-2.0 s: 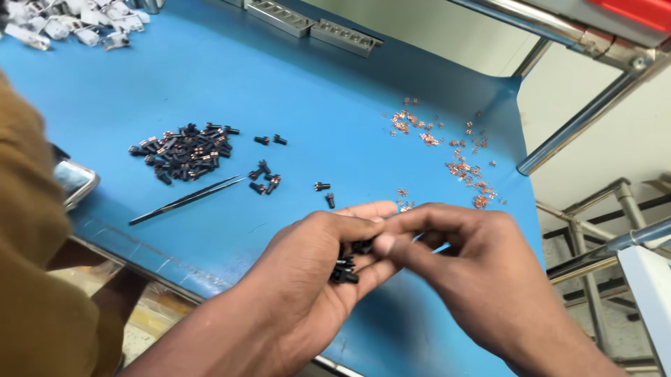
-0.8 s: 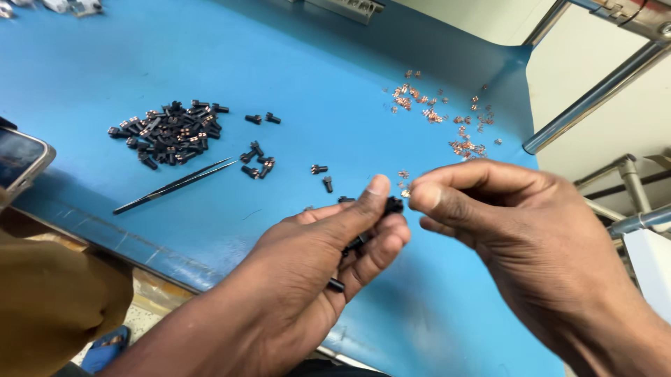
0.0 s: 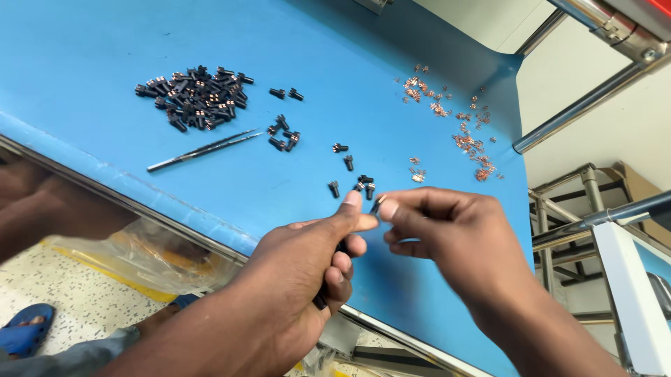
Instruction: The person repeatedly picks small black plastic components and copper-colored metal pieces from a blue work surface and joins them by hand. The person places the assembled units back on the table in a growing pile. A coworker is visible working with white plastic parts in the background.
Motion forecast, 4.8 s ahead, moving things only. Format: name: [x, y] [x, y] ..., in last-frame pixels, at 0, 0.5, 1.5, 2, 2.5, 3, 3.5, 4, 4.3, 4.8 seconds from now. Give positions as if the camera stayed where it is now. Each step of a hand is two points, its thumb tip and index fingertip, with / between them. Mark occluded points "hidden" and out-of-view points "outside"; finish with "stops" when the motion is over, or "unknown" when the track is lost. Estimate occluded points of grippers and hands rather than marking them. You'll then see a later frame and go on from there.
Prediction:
handful of black plastic parts: [327, 281] [381, 238] [370, 234] [390, 275] [329, 256] [345, 236] [372, 242] [370, 249] [363, 244] [316, 226]
small black plastic part: [375, 206] hidden hidden [377, 191] stops
small black plastic part: hidden hidden [467, 195] [536, 266] [423, 199] [399, 203] stops
small black plastic part: hidden hidden hidden hidden hidden hidden [404, 211] [413, 218] [413, 210] [376, 208]
left hand: [351, 204]/[361, 235] [380, 198]/[390, 193] [417, 197]/[422, 193] [450, 250]/[450, 250] [350, 220]/[360, 227] [369, 191]/[377, 203] [405, 189]/[406, 201] [411, 193]/[417, 213] [392, 196]/[398, 216] [322, 200]/[332, 200]
right hand: [391, 209]/[385, 207] [414, 293]/[403, 283] [487, 179]/[463, 178] [493, 237]/[468, 242] [409, 196]/[399, 191] [434, 209]/[430, 200] [464, 215]/[447, 194] [447, 224]/[432, 206] [444, 221]/[421, 207] [401, 196]/[397, 198]

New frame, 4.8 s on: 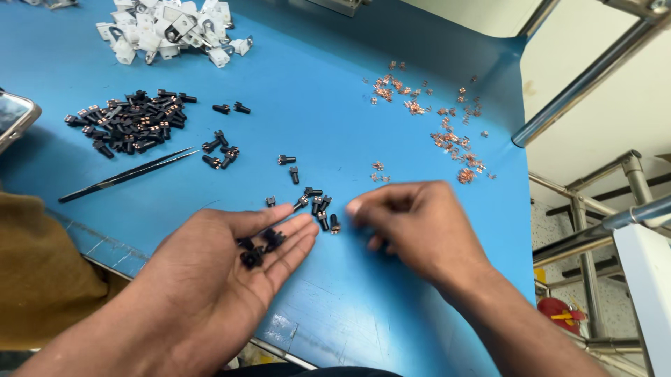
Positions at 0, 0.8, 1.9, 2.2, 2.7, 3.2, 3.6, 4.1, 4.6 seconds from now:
handful of black plastic parts: [259, 248] [321, 244] hidden hidden hidden [275, 273] [285, 255] [289, 260] [287, 252]
small black plastic part: hidden [338, 227] [385, 205] [390, 208] [373, 241] [344, 221] hidden hidden hidden
small black plastic part: hidden hidden hidden hidden hidden [305, 261] [325, 225] [344, 218] [349, 199]
left hand: [261, 219]/[282, 218] [336, 203]/[341, 219] [359, 211]/[372, 204] [363, 215]/[377, 208] [338, 239]/[342, 240] [303, 236]/[326, 238] [308, 197]/[324, 213] [320, 211]/[335, 216] [327, 192]/[342, 204]
right hand: [359, 209]/[360, 210] [414, 231]/[399, 235] [412, 190]/[387, 203] [418, 200]/[395, 211] [401, 233]/[386, 242] [363, 203]/[364, 205] [373, 178]/[376, 167] [407, 220]/[402, 213] [394, 208]/[393, 188]

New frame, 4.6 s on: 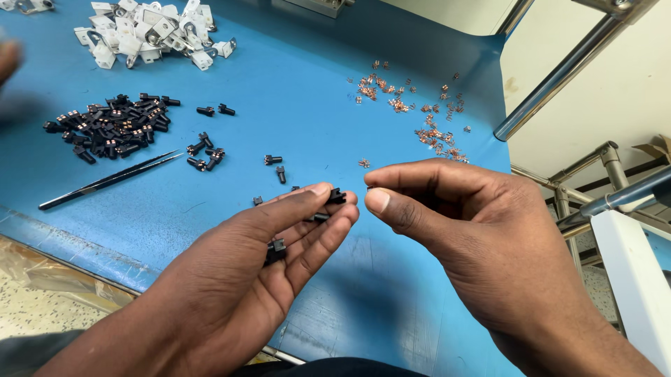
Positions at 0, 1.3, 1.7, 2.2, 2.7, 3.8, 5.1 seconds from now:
handful of black plastic parts: [276, 250] [267, 254] [282, 263] [263, 270] [251, 271] [282, 266] hidden
small black plastic part: [335, 196] [310, 200] hidden hidden hidden hidden hidden
small black plastic part: hidden hidden [353, 205] [340, 205] [320, 206] hidden hidden
small black plastic part: hidden hidden hidden hidden hidden [310, 234] [340, 181]
left hand: [313, 189]/[329, 201] [289, 195]/[308, 208] [320, 200]/[335, 206] [308, 207]/[322, 211] [294, 206]/[310, 218] [272, 238]/[289, 246] [306, 180]/[330, 186]
right hand: [379, 202]/[378, 183] [375, 185]/[376, 184] [386, 202]/[381, 180] [357, 218]/[351, 188] [329, 208]/[327, 177] [371, 170]/[380, 165] [375, 156]/[346, 166]

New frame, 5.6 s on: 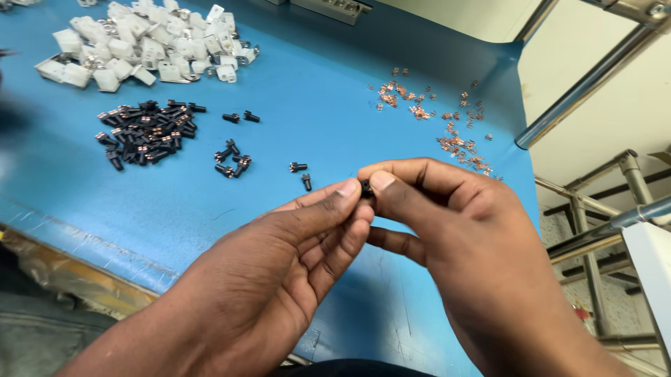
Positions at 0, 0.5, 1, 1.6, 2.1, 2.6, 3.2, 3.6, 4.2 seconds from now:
small black plastic part: [367, 190] [361, 240] [361, 240] hidden hidden hidden hidden hidden hidden
small black plastic part: hidden hidden hidden [368, 209] [351, 216] [343, 204] hidden hidden hidden
cluster of black and copper assemblies: [323, 202] [323, 202] [323, 202] [323, 202] [323, 202] [315, 205] [219, 127] [212, 150] [212, 150]
left hand: [336, 193]/[356, 196] [297, 232]/[318, 236] [309, 189]/[327, 215] [338, 205]/[358, 217] [328, 209]/[344, 222] [331, 229]/[355, 248] [269, 98]/[279, 121] [99, 100]/[120, 122] [154, 126]/[171, 147]
right hand: [387, 179]/[360, 186] [377, 226]/[379, 228] [415, 188]/[394, 197] [392, 187]/[372, 208] [372, 204]/[359, 213] [343, 209]/[350, 207] [282, 133]/[269, 130] [349, 191]/[342, 182] [346, 191]/[343, 184]

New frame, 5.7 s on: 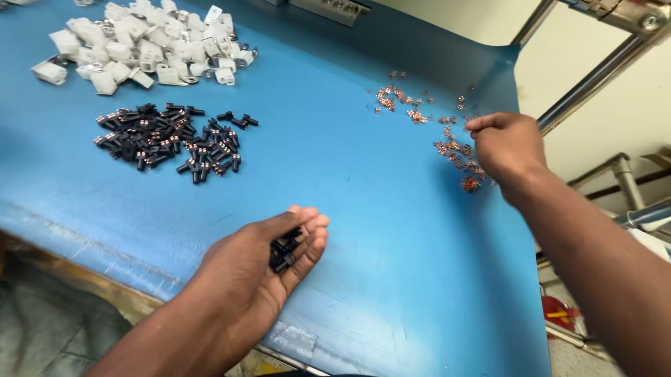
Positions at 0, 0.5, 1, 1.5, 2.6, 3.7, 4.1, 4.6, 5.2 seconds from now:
handful of black plastic parts: [284, 249] [284, 255] [265, 272] [277, 267] [277, 272] [278, 274] [279, 277] [279, 278] [296, 271]
small black plastic part: hidden hidden hidden hidden hidden hidden hidden [314, 243] [342, 220]
pinch of copper clips: [468, 141] [468, 178] [430, 234] hidden hidden hidden hidden hidden hidden
small copper clip: hidden hidden hidden hidden hidden hidden hidden [420, 247] [400, 233]
left hand: [301, 202]/[309, 218] [284, 214]/[312, 225] [271, 230]/[294, 239] [281, 229]/[304, 239] [298, 226]/[309, 238] [292, 231]/[307, 243] [299, 229]/[309, 241] [298, 228]/[307, 242] [324, 215]/[333, 229]
right hand: [487, 140]/[469, 132] [496, 188]/[479, 174] [469, 204]/[460, 197] [469, 235]/[475, 207] [469, 256]/[463, 240] [433, 225]/[444, 218] [448, 243]/[444, 234] [445, 250]/[445, 243] [409, 241]/[406, 237]

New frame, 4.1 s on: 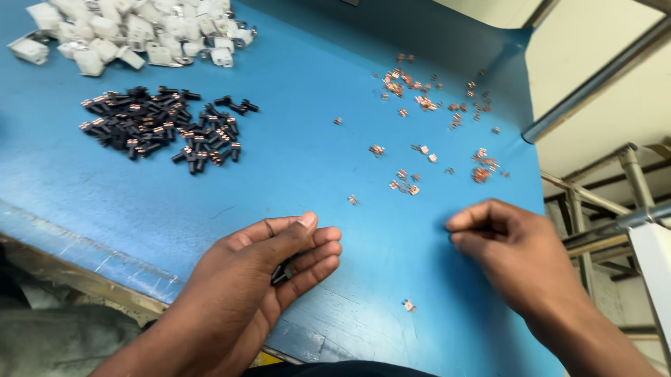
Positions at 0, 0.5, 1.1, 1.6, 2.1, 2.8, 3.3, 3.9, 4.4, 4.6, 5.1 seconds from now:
handful of black plastic parts: [282, 271] [282, 272] [301, 266] [303, 263] [233, 257] [228, 272] [241, 252] [272, 268] [248, 259] [268, 268] [271, 286]
small black plastic part: hidden [319, 236] [350, 212] [360, 207] [304, 203] [289, 201] stops
small black plastic part: hidden hidden hidden hidden hidden [295, 239] [302, 195] [316, 208] [295, 201] [304, 203] [304, 203]
small copper clip: hidden [427, 239] [408, 225] [362, 203] hidden hidden hidden hidden hidden hidden hidden
left hand: [303, 221]/[313, 233] [302, 220]/[312, 235] [331, 206]/[340, 222] [338, 198]/[352, 212] [246, 210]/[278, 212] [266, 220]/[281, 240] [266, 180]/[291, 204] [292, 203]/[320, 228] [256, 214]/[279, 214] [284, 216]/[307, 216] [300, 236]/[313, 240]
right hand: [458, 235]/[453, 226] [454, 242]/[453, 234] [419, 234]/[416, 229] [374, 213]/[378, 192] [311, 204]/[319, 186] [361, 212]/[366, 201] [348, 177]/[341, 188] [314, 214]/[310, 196] [295, 203]/[290, 197] [314, 244]/[307, 244] [394, 222]/[398, 212]

